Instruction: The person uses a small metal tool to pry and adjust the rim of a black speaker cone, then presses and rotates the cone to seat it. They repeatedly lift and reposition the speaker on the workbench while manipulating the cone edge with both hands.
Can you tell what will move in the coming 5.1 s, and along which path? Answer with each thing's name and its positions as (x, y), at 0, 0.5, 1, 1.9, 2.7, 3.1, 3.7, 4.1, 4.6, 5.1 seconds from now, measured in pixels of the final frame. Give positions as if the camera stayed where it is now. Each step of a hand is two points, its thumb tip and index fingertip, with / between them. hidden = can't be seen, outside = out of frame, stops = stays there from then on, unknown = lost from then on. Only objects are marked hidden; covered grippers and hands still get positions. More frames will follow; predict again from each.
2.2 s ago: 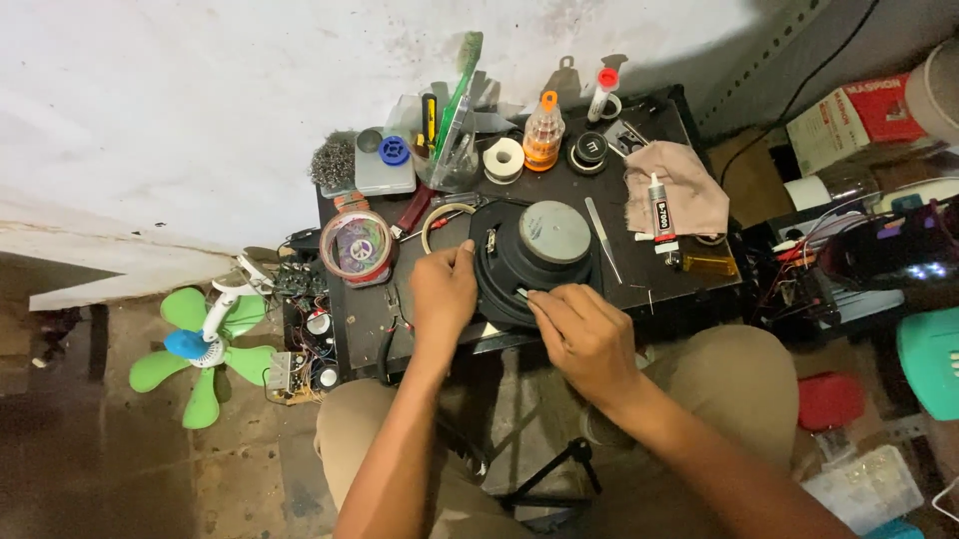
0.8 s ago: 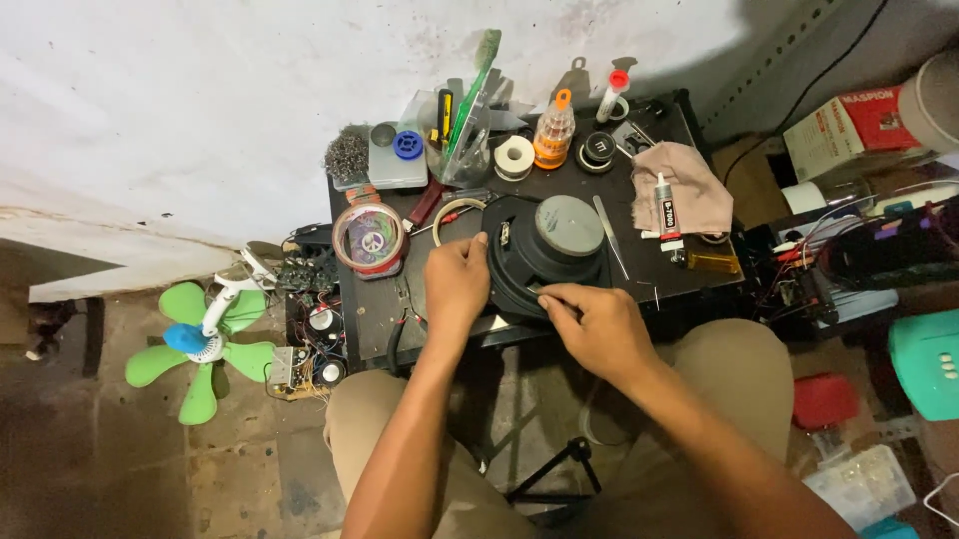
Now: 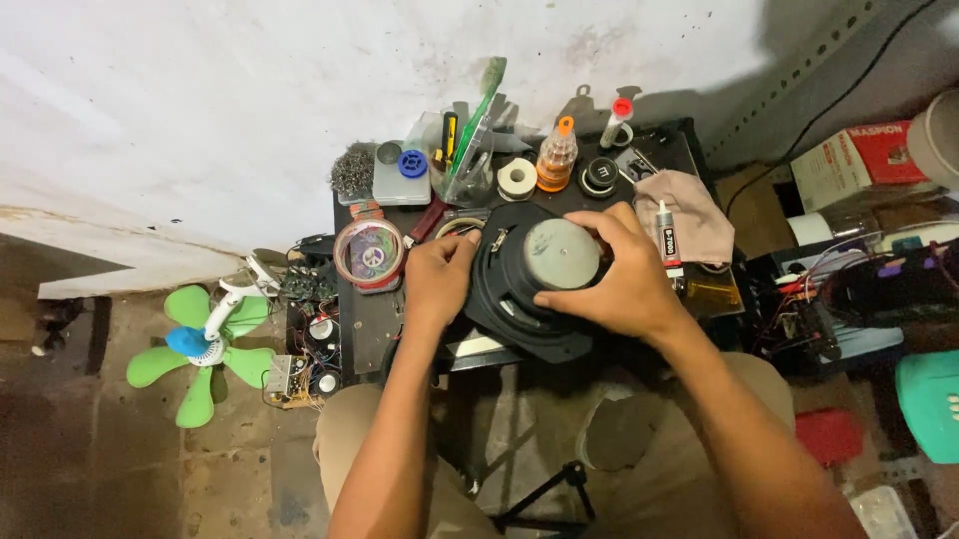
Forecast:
black speaker with silver magnet: (541, 277) (545, 262) (547, 266) (530, 218) (543, 214) (546, 212) (546, 210) (563, 203) (545, 214) (540, 215)
left hand: (463, 238)/(476, 251) (451, 220)/(474, 203) (431, 238)/(454, 220) (510, 299)/(470, 241) (513, 287)/(477, 235) (512, 281)/(479, 234) (513, 293)/(481, 237) (520, 293)/(511, 234) (497, 259)/(462, 210) (493, 258)/(463, 215)
right hand: (542, 299)/(571, 212) (530, 264)/(588, 185) (528, 260)/(598, 193) (507, 250)/(579, 207) (511, 250)/(595, 206) (515, 248)/(599, 205) (514, 249)/(598, 207) (548, 230)/(632, 192) (518, 245)/(599, 201) (517, 244)/(591, 200)

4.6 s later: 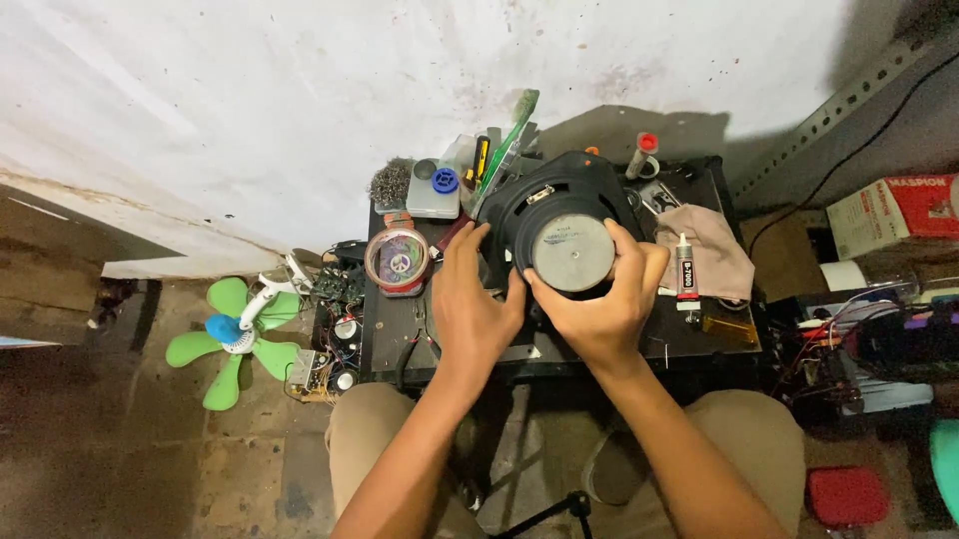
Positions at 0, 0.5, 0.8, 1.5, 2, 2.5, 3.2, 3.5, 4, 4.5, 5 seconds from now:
black speaker with silver magnet: (562, 232) (558, 233) (559, 234) (556, 237) (537, 283) (524, 259) (527, 276) stops
left hand: (514, 272)/(484, 223) (511, 271)/(486, 228) (509, 262)/(483, 223) (492, 254)/(464, 213) (454, 234)/(504, 229) (443, 241)/(477, 252) (462, 237)/(471, 249) stops
right hand: (534, 259)/(612, 223) (533, 258)/(604, 222) (534, 260)/(608, 222) (548, 256)/(620, 214) (550, 332)/(559, 229) (555, 320)/(527, 239) (559, 317)/(535, 240) (569, 310)/(545, 241) (591, 303)/(602, 292) (552, 363)/(545, 317) (531, 373)/(533, 324)

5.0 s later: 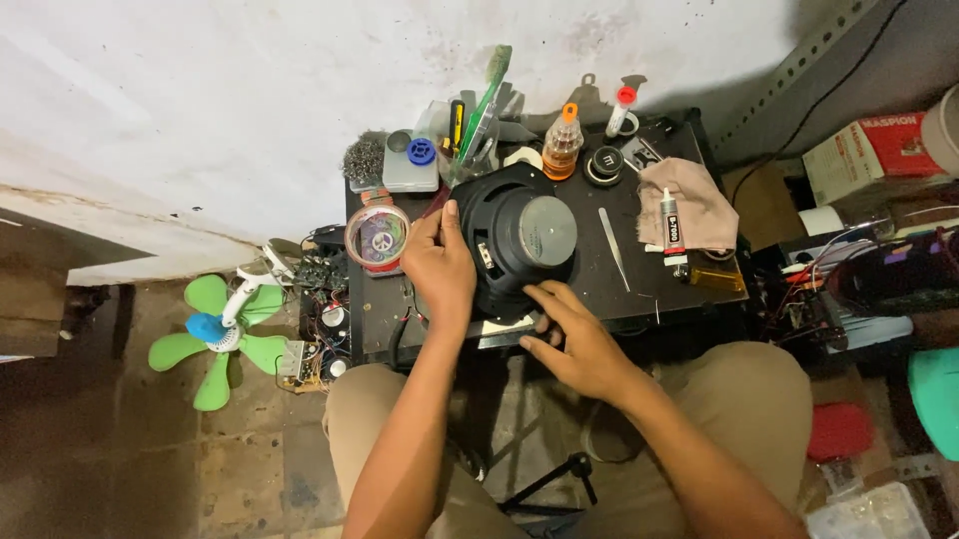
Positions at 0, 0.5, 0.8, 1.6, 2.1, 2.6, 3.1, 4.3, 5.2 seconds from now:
black speaker with silver magnet: (517, 240) (514, 240) (515, 240) (516, 239) (516, 239) (516, 239) (517, 240) (532, 237) (511, 208)
metal tweezers: (614, 247) (614, 247) (614, 247) (614, 247) (614, 247) (614, 247) (614, 247) (618, 212) (610, 179)
left hand: (445, 207)/(455, 219) (442, 207)/(453, 218) (446, 207)/(454, 219) (448, 207)/(454, 219) (448, 207)/(454, 218) (449, 207)/(454, 217) (450, 202)/(456, 214) (454, 203)/(470, 211) (505, 244)/(436, 172)
right hand: (527, 339)/(525, 291) (519, 337)/(523, 291) (521, 329)/(526, 293) (514, 324)/(523, 293) (522, 316)/(526, 295) (522, 317)/(524, 293) (582, 282)/(581, 269) (606, 230)/(599, 224) (579, 176)/(583, 186)

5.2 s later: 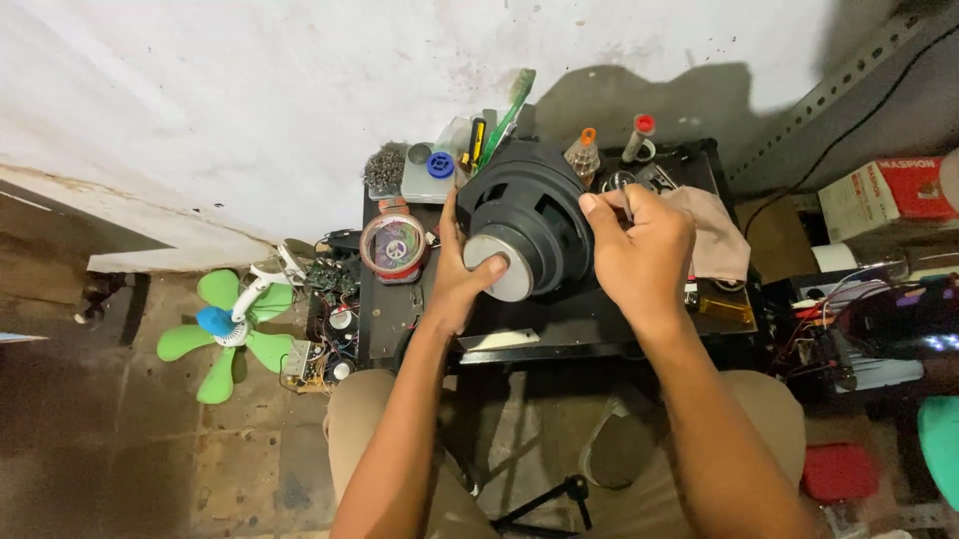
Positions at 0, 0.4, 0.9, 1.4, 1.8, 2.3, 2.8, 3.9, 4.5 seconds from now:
black speaker with silver magnet: (524, 225) (534, 228) (542, 224) (558, 229) (558, 225) (557, 224) (557, 223) (552, 221) (546, 222)
metal tweezers: (623, 207) (626, 210) (630, 202) (699, 221) (623, 289) (610, 285) (604, 284) (628, 293) (588, 305)
left hand: (516, 260)/(453, 185) (533, 253)/(467, 185) (563, 261)/(489, 176) (574, 260)/(490, 179) (575, 253)/(491, 181) (575, 251)/(492, 182) (576, 252)/(490, 184) (573, 247)/(484, 183) (564, 249)/(465, 181)
right hand: (593, 199)/(597, 208) (601, 208)/(602, 218) (600, 202)/(600, 212) (693, 231)/(664, 256) (609, 288)/(603, 282) (591, 281)/(585, 278) (586, 274)/(577, 278) (625, 288)/(628, 296) (635, 252)/(621, 251)

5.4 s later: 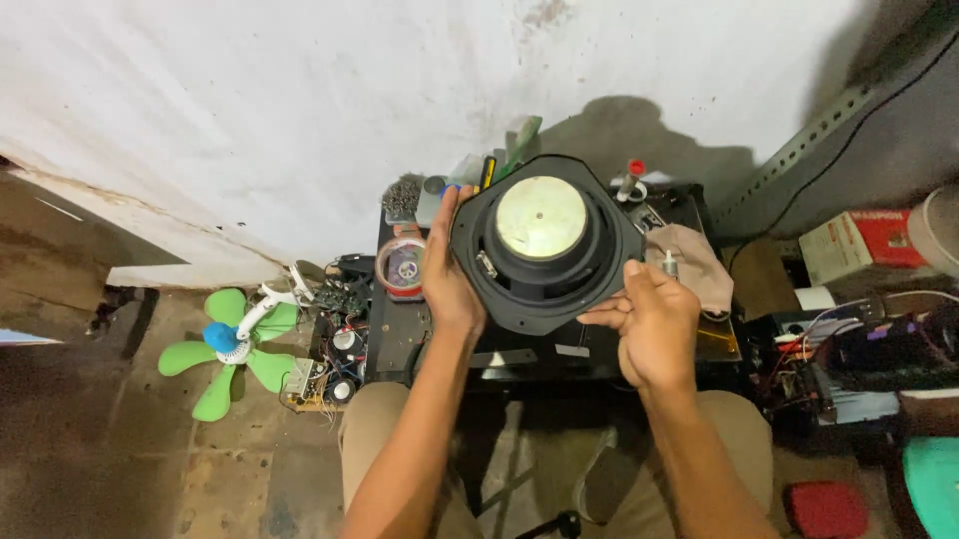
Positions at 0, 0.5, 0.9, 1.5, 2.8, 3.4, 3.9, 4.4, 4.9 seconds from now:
black speaker with silver magnet: (542, 241) (515, 223) (504, 247) (504, 256) (527, 256) (519, 246) (520, 250) (522, 256) (504, 253)
left hand: (438, 223)/(446, 191) (449, 209)/(464, 190) (445, 197)/(459, 165) (462, 203)/(462, 151) (466, 185)/(495, 160) (462, 205)/(490, 164) (461, 193)/(489, 155) (466, 194)/(484, 153) (444, 200)/(457, 146)
right hand: (635, 270)/(622, 287) (579, 257)/(561, 285) (536, 317)/(545, 340) (539, 337)/(544, 352) (522, 326)/(541, 352) (543, 302)/(551, 346) (553, 319)/(561, 361) (559, 338)/(563, 374) (533, 330)/(543, 333)

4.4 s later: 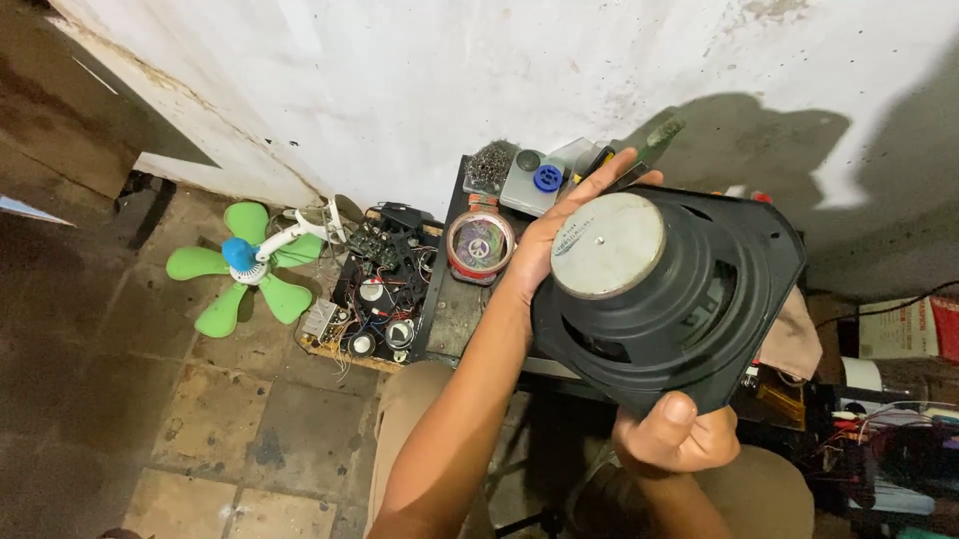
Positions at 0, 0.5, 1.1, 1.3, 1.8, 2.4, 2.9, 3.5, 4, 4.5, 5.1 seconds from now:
black speaker with silver magnet: (655, 287) (651, 286) (636, 281) (640, 279) (651, 272) (638, 252) (652, 268) (666, 278) (653, 283) stops
left hand: (607, 198)/(634, 151) (597, 204)/(618, 138) (573, 199)/(586, 129) (581, 195)/(600, 132) (582, 193)/(620, 152) (550, 174)/(603, 152) (577, 217)/(588, 208) (659, 281)/(615, 194) (661, 254)/(585, 211) (686, 287)/(596, 210) (687, 299)/(599, 210)
right hand: (683, 395)/(663, 426) (652, 377)/(688, 397) (658, 368)/(679, 391) (678, 382)/(649, 405) (701, 363)/(681, 417) (717, 337)/(676, 376) (749, 324)/(714, 370) (743, 313)/(715, 352) (664, 336)/(704, 305) (646, 326)/(708, 309) (640, 323)/(705, 305)

